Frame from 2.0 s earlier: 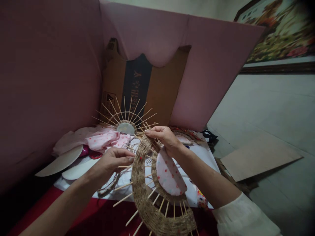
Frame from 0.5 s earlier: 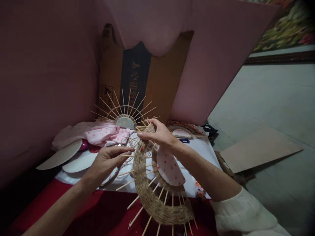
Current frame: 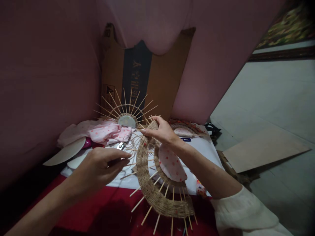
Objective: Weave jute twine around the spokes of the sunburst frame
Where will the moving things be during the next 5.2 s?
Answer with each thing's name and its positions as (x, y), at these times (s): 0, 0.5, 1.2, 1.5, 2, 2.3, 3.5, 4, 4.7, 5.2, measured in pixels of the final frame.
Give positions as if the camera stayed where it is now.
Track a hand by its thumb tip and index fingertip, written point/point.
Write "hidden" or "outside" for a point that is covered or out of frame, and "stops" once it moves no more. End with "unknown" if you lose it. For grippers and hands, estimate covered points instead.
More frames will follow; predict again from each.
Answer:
jute-woven sunburst frame with pink dotted center: (158, 174) (158, 174) (159, 172) (161, 172) (160, 171) (160, 168) (154, 164) (160, 166) (163, 174) (163, 171)
left hand: (128, 161)/(133, 160) (131, 166)/(133, 166) (126, 177)/(133, 174) (121, 176)/(130, 169) (136, 171)/(139, 171) (137, 162)/(141, 157) (149, 138)/(149, 136) (150, 149)/(150, 144) (145, 150)/(149, 150) (144, 152)/(147, 154)
right hand: (141, 131)/(149, 118) (141, 130)/(149, 119) (143, 128)/(150, 118) (147, 124)/(150, 118) (146, 123)/(150, 117) (148, 122)/(152, 117) (177, 149)/(172, 149) (179, 151)/(176, 153) stops

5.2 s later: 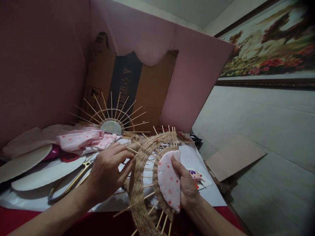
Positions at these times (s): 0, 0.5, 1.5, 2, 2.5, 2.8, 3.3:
jute-woven sunburst frame with pink dotted center: (153, 181) (153, 181) (160, 178) (163, 176) (160, 173) (159, 173) (163, 171)
left hand: (132, 158)/(135, 160) (135, 163)/(137, 166) (139, 170)/(140, 173) (139, 169)/(142, 165) (130, 167)/(138, 163) (137, 171)/(140, 170) (137, 170)/(142, 168)
right hand: (170, 158)/(166, 161) (172, 157)/(170, 161) (180, 156)/(174, 161) (183, 152)/(179, 155) (183, 153)/(180, 155) (181, 153)/(178, 157) (186, 152)/(182, 153)

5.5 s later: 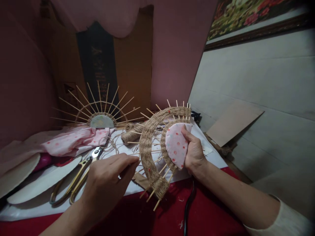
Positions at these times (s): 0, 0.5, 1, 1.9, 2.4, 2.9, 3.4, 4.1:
jute-woven sunburst frame with pink dotted center: (160, 148) (165, 146) (167, 146) (171, 136) stops
left hand: (135, 164)/(138, 163) (140, 170)/(147, 167) (139, 169)/(152, 164) (146, 178)/(152, 175) (150, 180)/(156, 180) (149, 186)/(161, 178) (146, 177)/(158, 173) (152, 182)/(159, 183)
right hand: (182, 128)/(181, 129) (187, 125)/(184, 127) (187, 127)/(182, 127) (195, 122)/(188, 123) (195, 123)/(188, 123) (195, 122)/(186, 123) (192, 123)/(185, 123) (194, 123)/(186, 123)

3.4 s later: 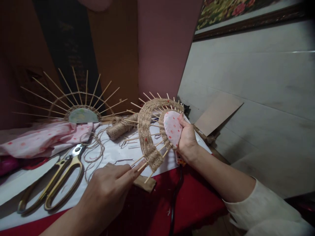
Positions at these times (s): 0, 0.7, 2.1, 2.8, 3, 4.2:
left hand: (132, 173)/(145, 167) (138, 177)/(146, 177) (133, 168)/(133, 166) (133, 166)/(134, 166) (132, 166)/(136, 167) (131, 165)/(130, 158)

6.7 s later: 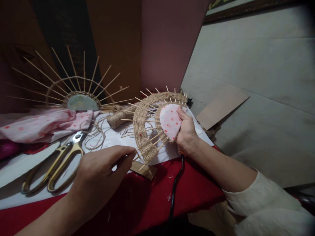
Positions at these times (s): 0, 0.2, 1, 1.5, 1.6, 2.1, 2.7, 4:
jute-woven sunburst frame with pink dotted center: (155, 125) (154, 124) (155, 127) (155, 127) (156, 127) (155, 132) (150, 135) (152, 138)
left hand: (131, 155)/(135, 155) (131, 156)/(135, 155) (136, 152)/(137, 154) (137, 151)/(138, 155) (138, 152)/(138, 156) (138, 149)/(131, 162) (131, 143)/(120, 163) (119, 143)/(119, 143)
right hand: (178, 106)/(172, 108) (178, 105)/(171, 108) (176, 107)/(171, 109) (177, 107)/(171, 110) (177, 108)/(170, 110) (173, 109)/(166, 111) (169, 111)/(162, 114) (167, 110)/(162, 113)

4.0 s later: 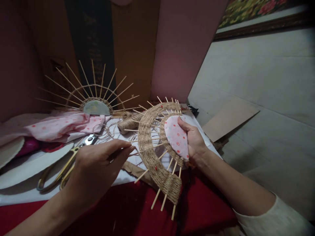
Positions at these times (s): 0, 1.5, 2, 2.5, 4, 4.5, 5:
jute-woven sunburst frame with pink dotted center: (159, 147) (159, 145) (143, 137) (137, 134) hidden hidden (144, 135)
left hand: (132, 150)/(131, 150) (142, 153)/(147, 151) (137, 140)/(133, 152) (132, 137)/(129, 145) unknown
right hand: (176, 120)/(171, 123) (177, 121)/(169, 122) (170, 116)/(162, 123) (151, 166)/(149, 151) (164, 157)/(165, 152) (159, 142)/(161, 147) (181, 124)/(164, 128)

